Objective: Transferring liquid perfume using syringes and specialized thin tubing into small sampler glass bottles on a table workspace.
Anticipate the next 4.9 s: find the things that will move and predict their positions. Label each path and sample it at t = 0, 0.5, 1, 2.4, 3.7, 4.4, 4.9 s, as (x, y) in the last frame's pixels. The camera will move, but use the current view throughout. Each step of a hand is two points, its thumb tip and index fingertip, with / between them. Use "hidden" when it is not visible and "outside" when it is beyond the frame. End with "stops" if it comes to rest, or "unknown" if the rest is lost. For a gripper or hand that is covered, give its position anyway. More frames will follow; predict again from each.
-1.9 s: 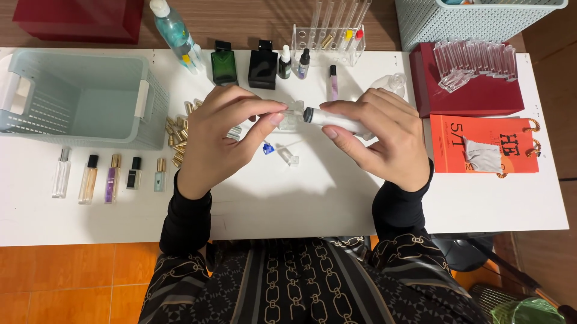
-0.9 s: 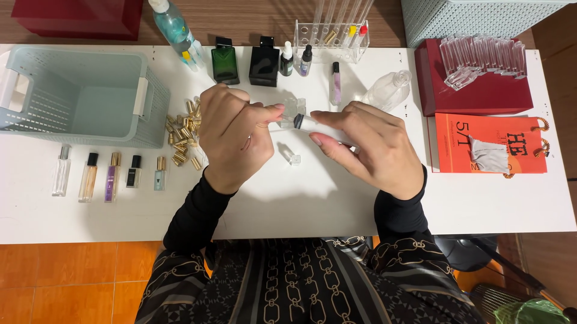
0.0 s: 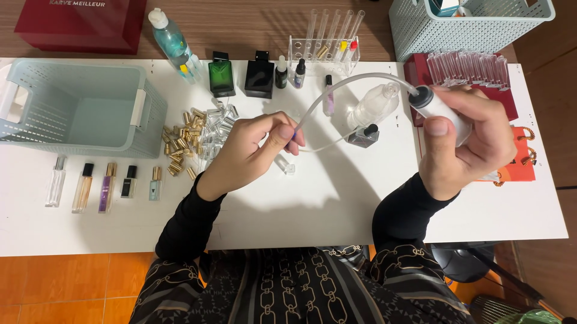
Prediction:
plastic syringe with white plunger: (440, 113) (454, 103) (299, 138) (252, 123) (432, 97) (396, 103) (396, 97)
thin clear tubing with blue clamp: (297, 133) (292, 124) (237, 137) (212, 58) (340, 189) (311, 191) (318, 188)
left hand: (289, 126)/(298, 143) (291, 138)/(303, 109) (286, 137)/(311, 112) (206, 65)/(231, 82) (311, 141)/(318, 116) (317, 144)/(312, 139) (318, 138)/(313, 132)
right hand: (435, 116)/(447, 96) (455, 106)/(459, 91) (304, 143)/(324, 102) (274, 171)/(295, 176) (449, 100)/(411, 93) (462, 99)/(400, 127) (499, 77)/(410, 122)

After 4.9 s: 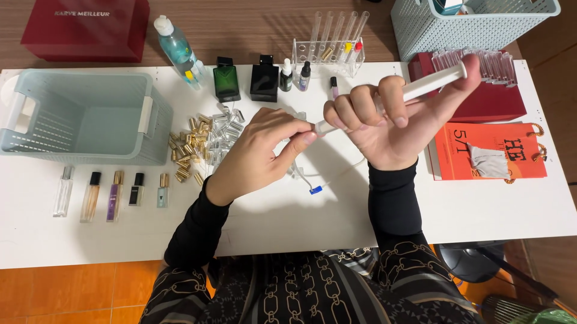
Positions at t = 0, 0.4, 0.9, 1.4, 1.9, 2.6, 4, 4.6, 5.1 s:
plastic syringe with white plunger: (389, 99) (386, 98) (382, 100) (382, 123) (421, 127) (304, 151) (316, 155) (314, 146) (311, 150)
thin clear tubing with blue clamp: (316, 190) (313, 186) (313, 189) (313, 201) (293, 182) (278, 153) (283, 143) (283, 143) (278, 149)
left hand: (314, 141)/(309, 134) (313, 138)/(314, 134) (311, 137)/(318, 139) (312, 151)/(317, 157) (272, 132)/(285, 141) (127, 79)/(155, 73) (274, 132)/(279, 123) (279, 142)/(284, 140) (279, 146)/(280, 147)
right hand: (487, 77)/(403, 122) (473, 70)/(403, 115) (450, 68)/(400, 119) (461, 86)/(407, 135) (518, 143)/(414, 155) (286, 174)/(280, 141) (296, 167)/(291, 148) (292, 158)/(296, 148) (283, 166)/(297, 147)

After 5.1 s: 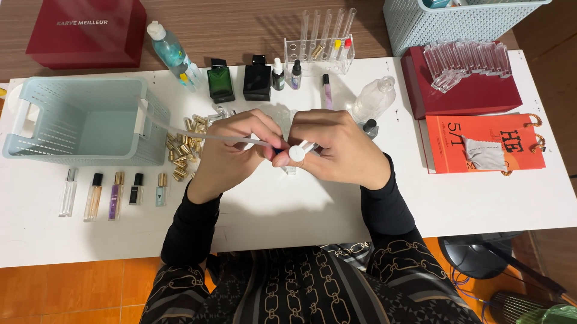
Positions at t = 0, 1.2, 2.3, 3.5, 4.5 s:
plastic syringe with white plunger: (305, 147) (519, 121) (491, 65) (405, 62) (343, 93)
thin clear tubing with blue clamp: (275, 147) (344, 173) (338, 184) stops
small clear glass sampler bottle: (289, 169) (289, 169) (289, 169) (288, 139) (294, 121)
left hand: (274, 144)/(274, 144) (342, 180)/(346, 169) (276, 175)/(272, 147) (286, 156)/(280, 144) (302, 139)/(297, 125)
right hand: (277, 163)/(291, 144) (506, 125)/(509, 118) (526, 67)/(497, 62) (456, 38)/(423, 66) (382, 62)/(364, 104)

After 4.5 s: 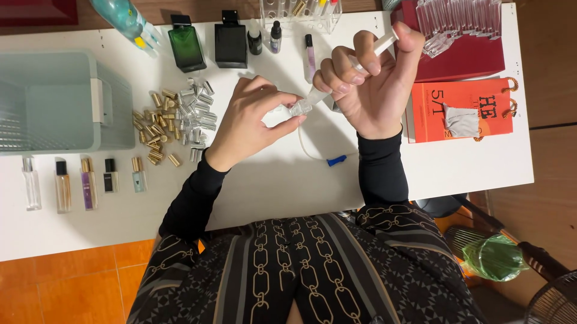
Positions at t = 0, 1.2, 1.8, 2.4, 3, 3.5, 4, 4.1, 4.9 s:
plastic syringe with white plunger: (353, 67) (429, 60) (484, 73) (513, 85) (512, 100) (393, 74) (331, 94) (322, 99) (291, 101)
thin clear tubing with blue clamp: (336, 160) (336, 160) (336, 160) (336, 160) (309, 157) (264, 156) (201, 135) (186, 134) (198, 125)
small clear glass sampler bottle: (296, 110) (255, 122) (251, 120) (246, 113) (246, 113) hidden hidden hidden hidden
left hand: (301, 119)/(296, 104) (260, 133)/(254, 118) (255, 127)/(243, 111) (292, 138)/(286, 127) (342, 151)/(362, 130) (278, 112)/(294, 87) (233, 102)/(233, 92) (225, 97)/(222, 87) (232, 97)/(226, 87)
right hand: (408, 29)/(378, 82) (505, 34)/(466, 47) (565, 83)/(531, 84) (573, 107)/(555, 111) outside/(557, 124) (406, 86)/(434, 68) (332, 108)/(369, 87) (320, 107)/(355, 92) (278, 108)/(283, 87)

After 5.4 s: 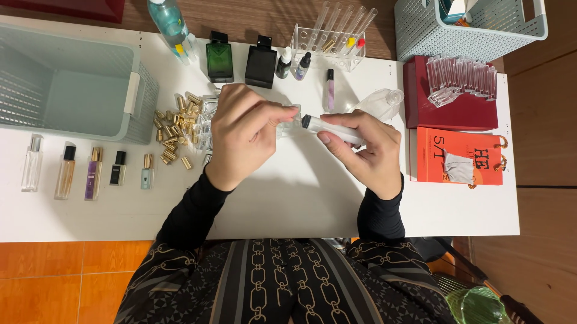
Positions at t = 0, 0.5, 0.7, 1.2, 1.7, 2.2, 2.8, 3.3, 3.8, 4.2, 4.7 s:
plastic syringe with white plunger: (335, 131) (351, 131) (400, 127) (460, 133) (466, 128) (328, 138) (279, 132) (264, 136) (269, 143) (291, 134) (498, 156)
thin clear tubing with blue clamp: (288, 124) (312, 127) (316, 123) (318, 130) (327, 126) (286, 135) (251, 116) (216, 72) (212, 57) (217, 66) (302, 148)
left hand: (285, 110)/(291, 112) (298, 117)/(306, 114) (302, 123)/(306, 111) (309, 125)/(316, 140) (319, 136)/(336, 102) (309, 132)/(329, 119) (251, 113)/(284, 118) (207, 86)/(243, 99) (194, 83)/(233, 93) (228, 100)/(270, 92) (311, 215)/(349, 199)
right hand: (322, 135)/(330, 120) (340, 137)/(345, 122) (386, 131)/(397, 119) (460, 136)/(463, 124) (467, 132)/(470, 121) (332, 149)/(346, 113) (299, 170)/(312, 166) (292, 181)/(308, 177) (300, 192)/(317, 190) (320, 217)/(338, 158) (514, 166)/(516, 140)

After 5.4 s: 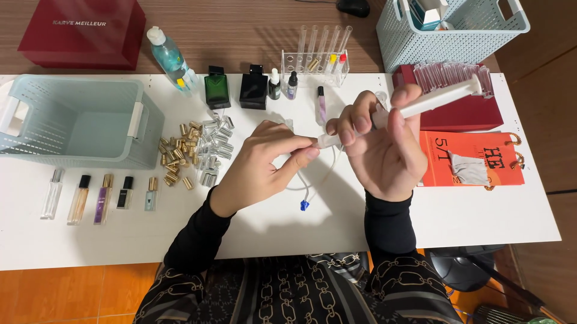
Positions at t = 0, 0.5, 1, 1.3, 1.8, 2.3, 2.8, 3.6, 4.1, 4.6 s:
plastic syringe with white plunger: (397, 112) (395, 115) (384, 114) (382, 116) (381, 121) (419, 126) (292, 161) (302, 161) (303, 160) (312, 156)
thin clear tubing with blue clamp: (304, 205) (293, 199) (294, 194) (294, 196) (293, 199) (278, 185) (279, 161) (265, 132) (267, 130) (278, 132)
left hand: (316, 154)/(315, 145) (313, 155)/(317, 147) (316, 151)/(317, 147) (317, 151)/(319, 147) (314, 151)/(321, 151) (259, 116)/(274, 125) (154, 87)/(183, 88) (274, 143)/(272, 107) (266, 127)/(264, 101) (268, 127)/(275, 121)
right hand: (397, 113)/(395, 108) (487, 93)/(410, 142) (456, 85)/(403, 135) (451, 85)/(403, 134) (449, 87)/(405, 128) (516, 142)/(425, 129) (279, 192)/(276, 140) (293, 159)/(282, 159) (292, 164)/(286, 150) (311, 152)/(286, 130)

